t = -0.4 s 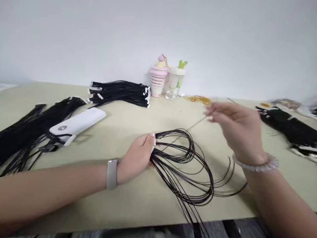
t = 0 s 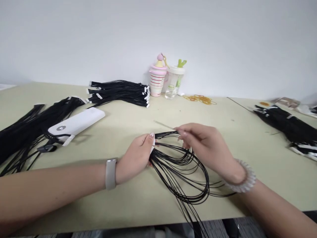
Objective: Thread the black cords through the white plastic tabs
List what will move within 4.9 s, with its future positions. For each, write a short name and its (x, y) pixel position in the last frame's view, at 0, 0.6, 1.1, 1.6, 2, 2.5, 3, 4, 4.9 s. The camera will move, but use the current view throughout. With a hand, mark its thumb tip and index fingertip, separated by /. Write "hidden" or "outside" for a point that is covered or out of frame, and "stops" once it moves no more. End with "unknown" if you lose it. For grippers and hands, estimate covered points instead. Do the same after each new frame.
right hand: (181, 135)/(175, 133) (178, 140)/(181, 146) (180, 142)/(179, 146) (173, 145)/(172, 147) (173, 145)/(170, 146) (175, 146)/(171, 146) (174, 145)/(171, 146) (173, 149)/(181, 138) (166, 159)/(168, 163)

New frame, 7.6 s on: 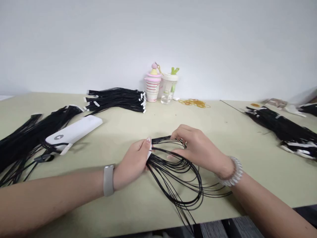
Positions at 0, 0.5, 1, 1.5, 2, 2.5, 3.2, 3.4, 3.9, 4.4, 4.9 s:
looped black cord bundle with white tabs: (174, 171) (174, 161) (177, 169) (175, 168) (173, 172) (174, 175) (172, 163) (174, 167) (175, 171) (175, 169) (173, 170)
right hand: (169, 152)/(173, 143) (175, 166)/(192, 172) (167, 162)/(172, 170) (244, 103)/(243, 87) (169, 146)/(168, 150) (166, 149)/(165, 153) (182, 161)/(199, 167) (164, 160)/(168, 170) (163, 164)/(162, 170) (208, 111)/(205, 106) (169, 144)/(172, 150)

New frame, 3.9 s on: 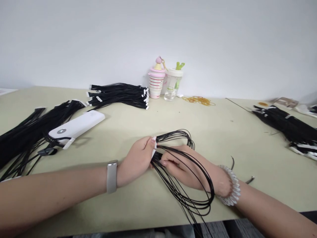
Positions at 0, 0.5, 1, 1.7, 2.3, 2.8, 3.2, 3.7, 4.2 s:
looped black cord bundle with white tabs: (180, 171) (180, 168) (178, 169) (178, 171) (177, 175) (178, 156) (179, 163) stops
left hand: (158, 137)/(155, 154) (158, 138)/(155, 153) (158, 137)/(155, 152) (159, 138)/(156, 153) (159, 139)/(156, 154) (152, 133)/(154, 146) (155, 134)/(154, 148) stops
right hand: (167, 162)/(166, 169) (218, 108)/(215, 102) (174, 142)/(177, 148) (173, 143)/(179, 152) (166, 146)/(166, 152) (189, 144)/(214, 149) (167, 160)/(174, 171) (165, 161)/(174, 173) (164, 159)/(167, 164)

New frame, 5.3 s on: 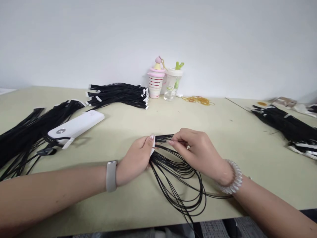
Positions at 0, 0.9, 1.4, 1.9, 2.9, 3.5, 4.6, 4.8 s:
looped black cord bundle with white tabs: (177, 170) (177, 170) (176, 172) (176, 175) (180, 173) (175, 160) (179, 163) (179, 163)
right hand: (173, 142)/(174, 147) (173, 145)/(172, 147) (170, 148)/(171, 153) (173, 150)/(172, 155) (173, 149)/(185, 144) unknown

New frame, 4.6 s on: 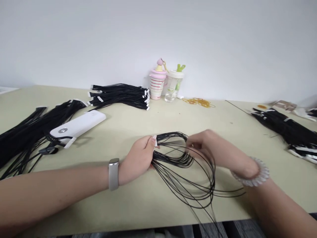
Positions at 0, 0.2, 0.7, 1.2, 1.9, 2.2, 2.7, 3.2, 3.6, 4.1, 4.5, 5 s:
looped black cord bundle with white tabs: (180, 164) (180, 164) (179, 167) (179, 170) (180, 170) (179, 170) (179, 172) (178, 158) (180, 162) (180, 160) (179, 158) (179, 161)
right hand: (189, 149)/(191, 154) (220, 112)/(217, 107) (177, 142)/(176, 147) (176, 147)/(172, 152) (176, 145)/(174, 150) (176, 147)/(174, 150) (170, 147)/(171, 149) (184, 166)/(201, 173) (167, 161)/(173, 174) (168, 160)/(172, 168) (208, 122)/(208, 124) (226, 110)/(228, 95)

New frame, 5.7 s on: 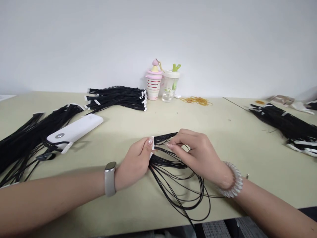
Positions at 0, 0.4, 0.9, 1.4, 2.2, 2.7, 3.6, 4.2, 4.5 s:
looped black cord bundle with white tabs: (176, 170) (176, 170) (177, 173) (177, 175) (179, 175) (178, 169) (179, 166) (175, 158) (175, 160)
right hand: (172, 145)/(170, 149) (171, 148)/(168, 148) (168, 151)/(168, 152) (171, 150)/(168, 152) (171, 153)/(181, 148) (166, 168)/(175, 177) (219, 109)/(216, 102) (196, 160)/(201, 166) (200, 154)/(202, 162)

